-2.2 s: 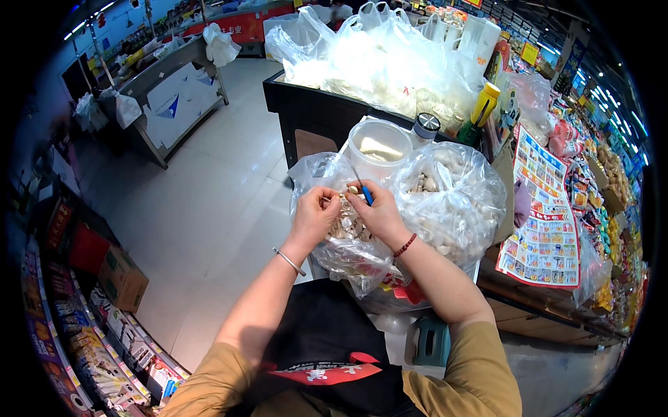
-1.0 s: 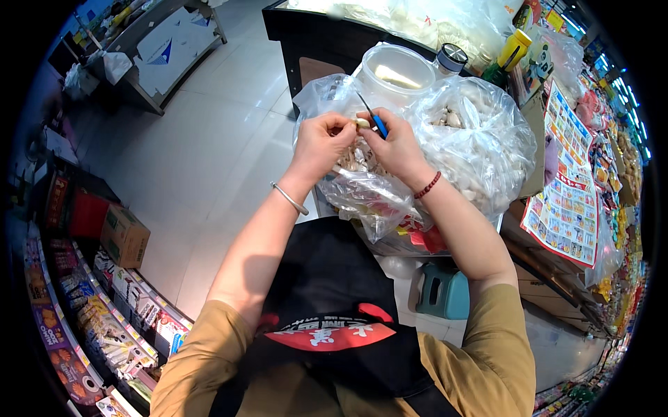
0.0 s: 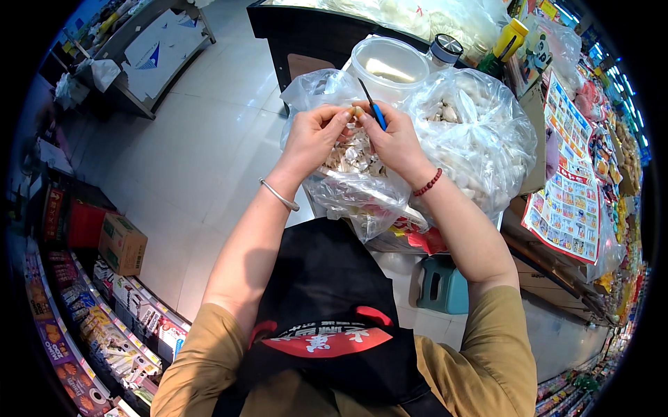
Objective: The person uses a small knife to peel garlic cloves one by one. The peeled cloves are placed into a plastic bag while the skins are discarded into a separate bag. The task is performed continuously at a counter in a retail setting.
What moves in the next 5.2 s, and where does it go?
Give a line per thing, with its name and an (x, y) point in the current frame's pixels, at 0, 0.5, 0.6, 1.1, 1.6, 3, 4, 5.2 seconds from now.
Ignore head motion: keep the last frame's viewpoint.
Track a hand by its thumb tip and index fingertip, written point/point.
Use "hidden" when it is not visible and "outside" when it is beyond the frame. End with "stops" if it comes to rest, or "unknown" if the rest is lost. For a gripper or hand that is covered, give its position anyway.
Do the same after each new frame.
blue utility knife: (376, 112) (374, 114) (374, 113) (385, 101) (376, 109) (375, 105) (396, 107) (456, 176)
garlic clove: (356, 112) (352, 115) (355, 113) (362, 105) (355, 114) (346, 114) (373, 97) hidden
left hand: (347, 114)/(355, 116) (346, 118)/(348, 123) (344, 118)/(345, 123) (345, 111)/(350, 112) (349, 115)/(353, 132) (338, 112)/(346, 131) (356, 135)/(344, 146) (421, 122)/(433, 118)
right hand: (360, 116)/(355, 110) (356, 120)/(355, 114) (357, 117)/(356, 110) (363, 108)/(359, 103) (356, 116)/(358, 116) (353, 115)/(354, 115) (383, 90)/(368, 90) (451, 179)/(449, 176)

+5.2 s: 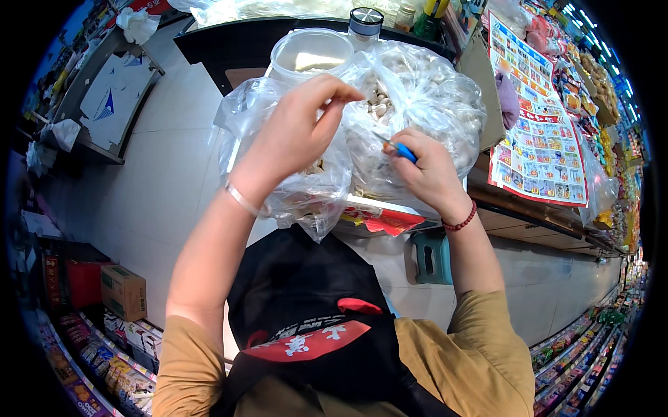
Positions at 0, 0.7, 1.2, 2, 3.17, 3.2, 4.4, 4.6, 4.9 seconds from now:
blue utility knife: (402, 150) (409, 157) (409, 156) (315, 101) (311, 123) (311, 123) (308, 124) (321, 110) (310, 123)
garlic clove: hidden (376, 112) (377, 108) (284, 118) (284, 129) (283, 129) (285, 130) (295, 112) (284, 124)
left hand: (340, 107)/(354, 99) (371, 121)/(374, 110) (373, 105)/(375, 99) (280, 118)/(291, 111) (274, 134)/(286, 132) (274, 134)/(286, 134) (277, 137)/(280, 140) (280, 132)/(280, 136) (276, 130)/(285, 126)
right hand: (395, 154)/(394, 152) (397, 160)/(400, 159) (397, 152)/(398, 160) (289, 120)/(290, 118) (298, 134)/(288, 121) (299, 135)/(288, 122) (294, 135)/(292, 120) (296, 126)/(295, 114) (296, 134)/(292, 117)

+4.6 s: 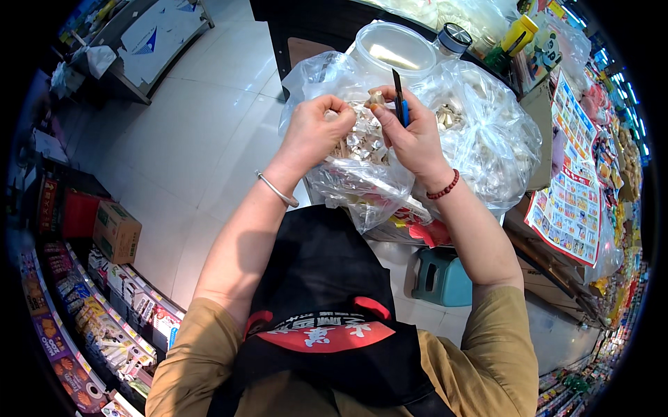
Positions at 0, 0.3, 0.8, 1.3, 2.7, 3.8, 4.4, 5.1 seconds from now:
blue utility knife: (402, 106) (385, 114) (377, 119) (395, 110) (398, 110) (380, 110) (393, 101) (393, 102)
garlic clove: (376, 99) (359, 107) (355, 111) (374, 100) (373, 103) (360, 104) (366, 100) (368, 99)
left hand: (351, 113)/(348, 117) (351, 110)/(358, 109) (352, 118)/(353, 119) (352, 113)/(355, 116) (352, 113)/(351, 117) (351, 110)/(354, 110) (351, 106)/(358, 104) (347, 107)/(348, 107)
right hand: (373, 113)/(374, 100) (369, 120)/(368, 103) (368, 128)/(366, 109) (376, 115)/(373, 96) (372, 114)/(371, 102) (360, 112)/(357, 107) (369, 105)/(363, 100) (370, 103)/(368, 99)

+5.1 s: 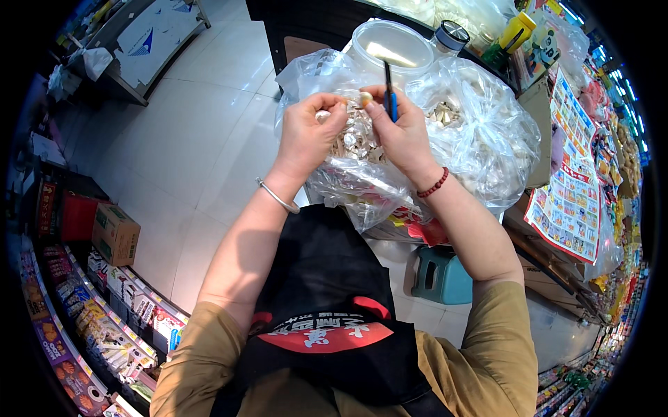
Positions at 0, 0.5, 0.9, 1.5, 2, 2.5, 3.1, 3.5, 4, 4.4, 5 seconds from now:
blue utility knife: (391, 100) (384, 106) (383, 111) (384, 107) (392, 101) (379, 109) (395, 99) (384, 106) (381, 107) (379, 110) (398, 98)
right hand: (368, 102)/(366, 97) (365, 109)/(362, 103) (365, 115)/(360, 106) (361, 115)/(363, 104) (371, 102)/(367, 90) (364, 116)/(364, 104) (372, 101)/(367, 88) (362, 111)/(358, 98) (362, 115)/(359, 99) (361, 118)/(358, 100) (370, 102)/(368, 98)

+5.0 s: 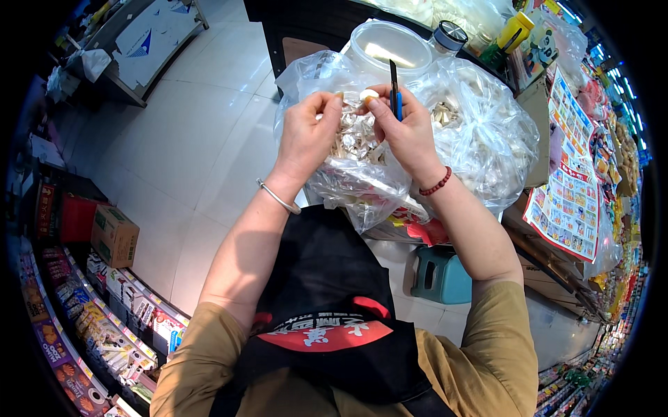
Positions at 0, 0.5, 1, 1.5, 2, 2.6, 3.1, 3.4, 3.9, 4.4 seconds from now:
blue utility knife: (397, 99) (380, 101) (380, 112) (370, 113) (377, 105) stops
garlic clove: (368, 96) (356, 106) (355, 105) (348, 107) (347, 95) (349, 100) (357, 105) (353, 106) (352, 104) (339, 91)
unpeeled garlic clove: (318, 117) (332, 127) (330, 123) (327, 128) (332, 118) (327, 116) (324, 116) hidden hidden hidden
left hand: (341, 101)/(345, 103) (348, 96)/(360, 112) (347, 94)/(364, 110) (340, 101)/(359, 111) (338, 91)/(358, 97) (347, 101)/(357, 92) (351, 106)/(361, 99) (346, 102)/(360, 95) (347, 101)/(359, 94) (331, 86)/(344, 85)
right hand: (369, 103)/(367, 99) (357, 112)/(351, 106) (350, 119)/(350, 99) (345, 121)/(338, 104) (349, 105)/(350, 93) (361, 110)/(360, 112) (363, 115)/(366, 116) (363, 112)/(364, 117) stops

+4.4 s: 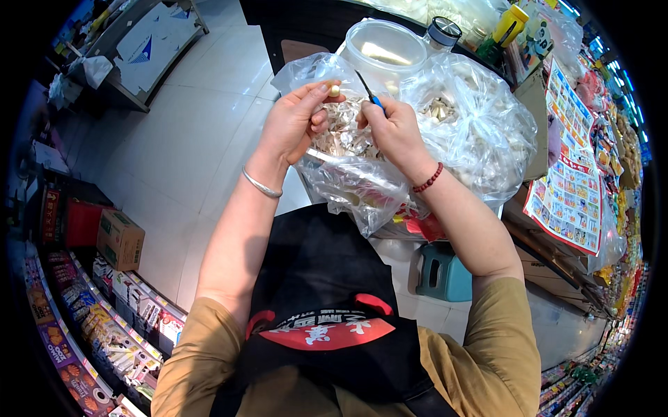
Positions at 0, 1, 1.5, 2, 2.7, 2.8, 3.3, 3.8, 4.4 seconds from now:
garlic clove: (334, 91) (359, 97) (354, 100) stops
left hand: (326, 86)/(339, 85) (346, 106)/(352, 103) stops
right hand: (363, 109)/(363, 115) (356, 105)/(359, 99) (353, 110)/(356, 101) (351, 110)/(360, 103) stops

